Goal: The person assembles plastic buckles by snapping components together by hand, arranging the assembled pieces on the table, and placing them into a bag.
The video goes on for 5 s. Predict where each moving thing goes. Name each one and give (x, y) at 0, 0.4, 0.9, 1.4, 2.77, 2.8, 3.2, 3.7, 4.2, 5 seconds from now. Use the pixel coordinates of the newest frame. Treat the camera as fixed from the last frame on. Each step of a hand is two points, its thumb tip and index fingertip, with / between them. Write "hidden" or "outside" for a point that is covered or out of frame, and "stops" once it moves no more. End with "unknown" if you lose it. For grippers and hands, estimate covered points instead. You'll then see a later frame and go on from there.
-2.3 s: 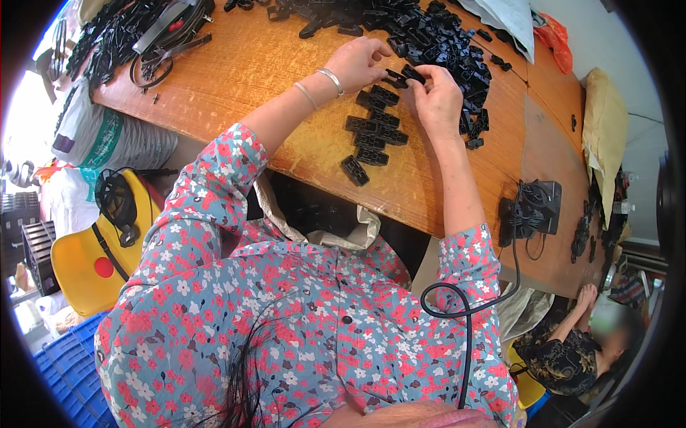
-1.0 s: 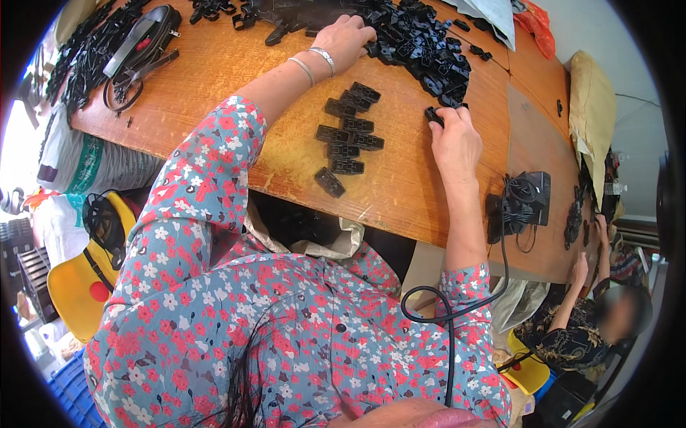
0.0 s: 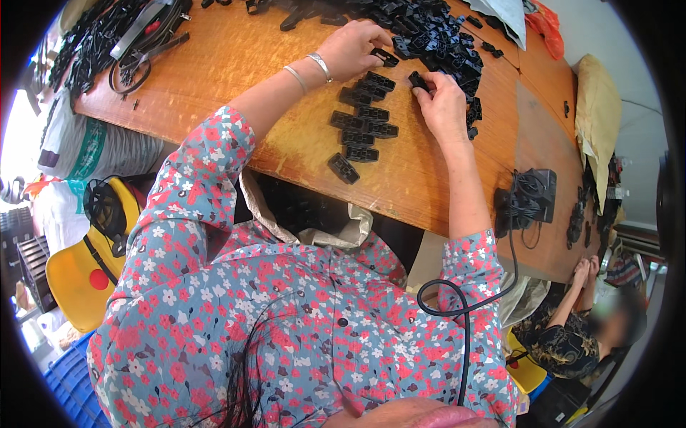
black plastic buckle: (361, 154) (361, 154) (361, 154) (352, 165) hidden hidden hidden hidden hidden hidden
black plastic buckle: (357, 139) (357, 139) (357, 139) (341, 152) hidden hidden hidden hidden hidden hidden
black plastic buckle: (382, 129) (382, 129) (382, 129) (358, 140) hidden hidden hidden hidden hidden hidden
black plastic buckle: (347, 122) (347, 122) (347, 122) (323, 136) hidden hidden hidden hidden hidden hidden
black plastic buckle: (372, 113) (372, 113) (372, 113) (351, 131) hidden hidden hidden hidden hidden hidden
black plastic buckle: (355, 97) (355, 97) (355, 97) (331, 118) hidden hidden hidden hidden hidden hidden
black plastic buckle: (370, 90) (370, 90) (370, 90) (346, 116) hidden hidden hidden hidden hidden hidden
black plastic buckle: (379, 81) (379, 81) (379, 81) (354, 106) hidden hidden hidden hidden hidden hidden
black plastic buckle: (385, 57) (387, 57) (373, 76) (358, 102) hidden hidden hidden hidden hidden hidden
black buckle insert: (419, 81) (396, 56) hidden hidden hidden hidden hidden hidden hidden hidden
black plastic buckle: hidden hidden hidden hidden hidden hidden (406, 69) (382, 84) (382, 102) (360, 118)
black buckle insert: hidden hidden hidden hidden (461, 97) (459, 97) (432, 110) (419, 115) (396, 99) (378, 118)
left hand: (381, 61)/(385, 50) (377, 61)/(376, 45) (369, 70)/(364, 67) (355, 92)/(353, 90) (420, 48)/(426, 37) (421, 47)/(426, 36) (400, 82)/(403, 69) (379, 94)/(387, 83) (375, 106)/(386, 97) (348, 119)/(361, 114)
right hand: (415, 91)/(423, 81) (395, 62)/(395, 49) (382, 78)/(374, 68) (360, 110)/(361, 95) (457, 105)/(467, 95) (456, 102)/(466, 92) (441, 111)/(433, 102) (419, 122)/(425, 112) (407, 105)/(397, 92) (374, 126)/(380, 114)

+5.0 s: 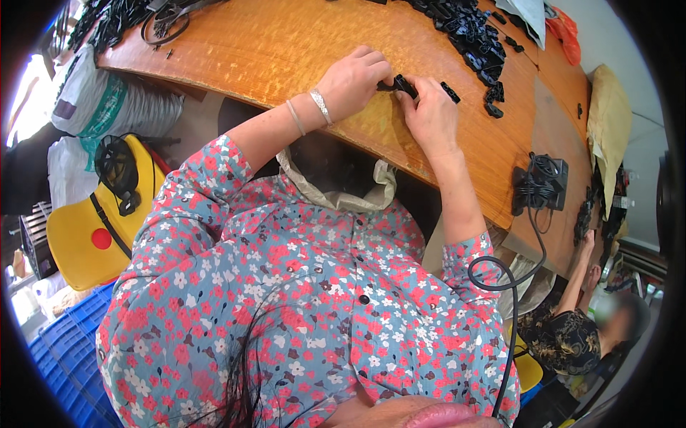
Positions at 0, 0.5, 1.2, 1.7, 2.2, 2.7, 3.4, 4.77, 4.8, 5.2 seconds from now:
black plastic buckle: (386, 85) (377, 97) (346, 84) (353, 114) (350, 128) (366, 83) (367, 28) (382, 27) stops
left hand: (374, 86)/(387, 80) (359, 105)/(371, 97) (352, 100)/(365, 41) (359, 119)/(368, 57) (354, 107)/(359, 82) (330, 2)/outside outside outside outside outside
right hand: (401, 94)/(407, 81) (399, 104)/(403, 90) (365, 98)/(364, 83) (374, 127)/(373, 97) (368, 137)/(358, 106) (379, 101)/(378, 67) (381, 44)/(376, 18) (392, 42)/(391, 18) stops

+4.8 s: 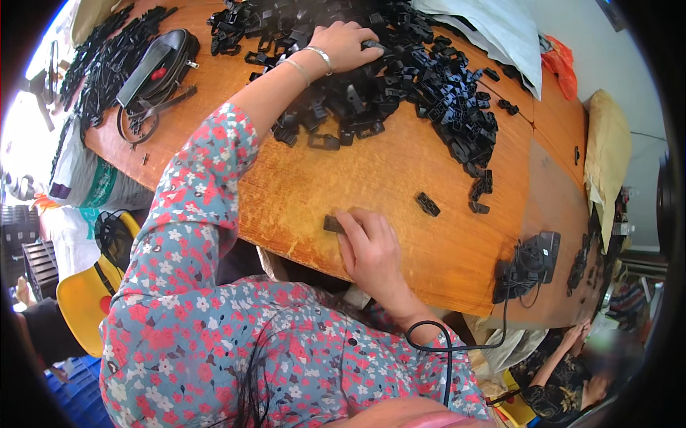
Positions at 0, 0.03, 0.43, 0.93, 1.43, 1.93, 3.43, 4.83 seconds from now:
black plastic buckle: (334, 224) (335, 223) (339, 216) (344, 212) (360, 206) (368, 249) (340, 331) (340, 331)
black buckle insert: (428, 203) (428, 203) (428, 203) (428, 203) (428, 203) (428, 203) (420, 212) (372, 223)
black plastic buckle: hidden hidden hidden hidden hidden hidden (357, 251) (362, 265)
left hand: (377, 51)/(372, 37) (376, 53)/(371, 40) (415, 55)/(417, 42) (391, 54)/(386, 50) (428, 42)/(423, 24) (406, 68)/(400, 47) (363, 287)/(360, 275) (356, 279)/(356, 262)
right hand: (345, 237)/(343, 213) (346, 237)/(344, 213) (350, 234)/(347, 207) (354, 230)/(352, 202) (367, 222)/(369, 196) (368, 258)/(371, 240) (412, 272)/(421, 264) (367, 292)/(367, 283)

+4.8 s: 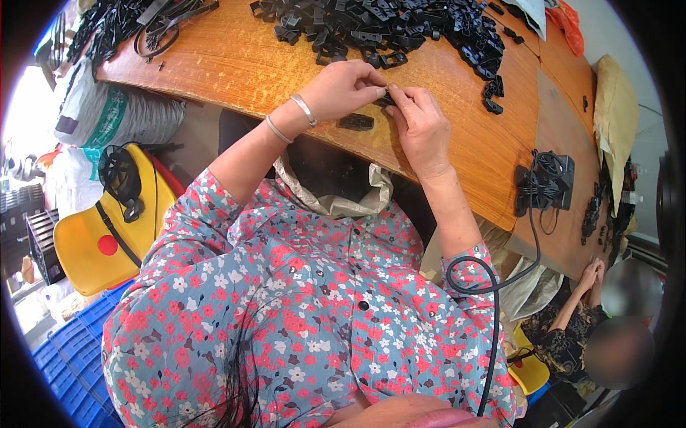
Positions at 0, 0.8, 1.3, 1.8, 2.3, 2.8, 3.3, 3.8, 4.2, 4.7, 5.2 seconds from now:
black plastic buckle: (384, 98) (400, 126) stops
black plastic buckle: hidden hidden (426, 85) (414, 91) (410, 91) (413, 99) (415, 117) stops
black buckle insert: (492, 106) (494, 107) (453, 107) (441, 114) (417, 92) hidden hidden hidden hidden hidden hidden
black plastic buckle: hidden hidden hidden hidden hidden hidden (418, 62) (423, 80) (414, 82) (408, 91) (416, 110)
black buckle insert: hidden hidden hidden hidden hidden hidden (499, 90) (448, 86) (425, 79) hidden hidden
left hand: (379, 97)/(378, 85) (372, 55)/(386, 49) (405, 93)/(405, 86) (395, 96)/(400, 80) (394, 99)/(398, 81) (405, 88)/(396, 84) (409, 66)/(402, 55) (408, 86)/(412, 77) (404, 87)/(406, 70) (406, 89)/(399, 83) (383, 52)/(381, 41)
right hand: (392, 110)/(392, 91) (495, 115)/(499, 105) (444, 112)/(459, 115) (448, 120)/(446, 106) (415, 99)/(419, 85) (413, 106)/(415, 91) (501, 100)/(496, 86) (444, 95)/(451, 81) (422, 88)/(426, 73) (417, 98)/(411, 81) (466, 100)/(471, 90)

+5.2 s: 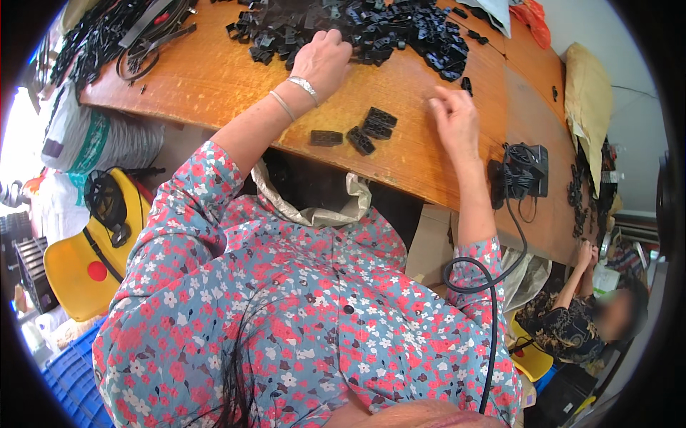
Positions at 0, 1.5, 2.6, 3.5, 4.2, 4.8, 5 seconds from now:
black plastic buckle: hidden (378, 72) (392, 107) stops
black buckle insert: (466, 86) (392, 84) hidden hidden hidden hidden hidden
black plastic buckle: hidden hidden hidden (399, 80) (392, 86) (396, 103) (396, 103)
left hand: (350, 64)/(347, 53) (380, 95)/(377, 78) (391, 51)/(387, 41) (385, 89)/(388, 72) (387, 82)/(381, 75) (384, 59)/(369, 46) (378, 49)/(368, 38)
right hand: (433, 102)/(438, 91) (392, 94)/(394, 79) (440, 59)/(448, 51) (434, 96)/(439, 88) (400, 90)/(398, 80) (444, 88)/(448, 79) (457, 80)/(463, 73)

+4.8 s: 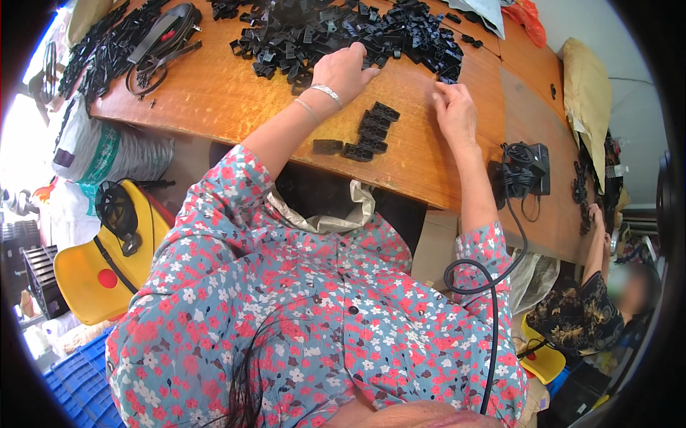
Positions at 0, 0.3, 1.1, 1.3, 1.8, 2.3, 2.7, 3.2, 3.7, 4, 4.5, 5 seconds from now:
black plastic buckle: hidden hidden (376, 88) (376, 89) (373, 95) (368, 100) stops
black buckle insert: hidden (444, 81) (411, 95) (393, 89) hidden hidden hidden hidden hidden hidden hidden hidden
black plastic buckle: hidden hidden (388, 75) (388, 75) (388, 75) (396, 81) (398, 79) (388, 82) (382, 81) (383, 86) (381, 106) (381, 106)
black buckle insert: hidden hidden hidden hidden hidden (431, 63) (431, 64) (418, 89) (392, 81) hidden hidden hidden
left hand: (375, 73)/(361, 61) (369, 64)/(360, 53) (369, 93)/(368, 81) (370, 98)/(366, 83) (379, 88)/(367, 83) (402, 88)/(394, 74) (383, 83)/(389, 79) (377, 87)/(380, 72) (379, 86)/(377, 74) (381, 79)/(376, 76) (383, 59)/(377, 50) (367, 66)/(375, 57)
right hand: (434, 95)/(437, 87) (446, 86)/(451, 80) (410, 105)/(417, 97) (395, 99)/(396, 86) (389, 99)/(385, 88) (428, 69)/(431, 60) (426, 69)/(435, 64) (425, 94)/(421, 82) (394, 89)/(393, 79) (392, 92)/(390, 80) (415, 57)/(422, 49) (410, 86)/(417, 81)

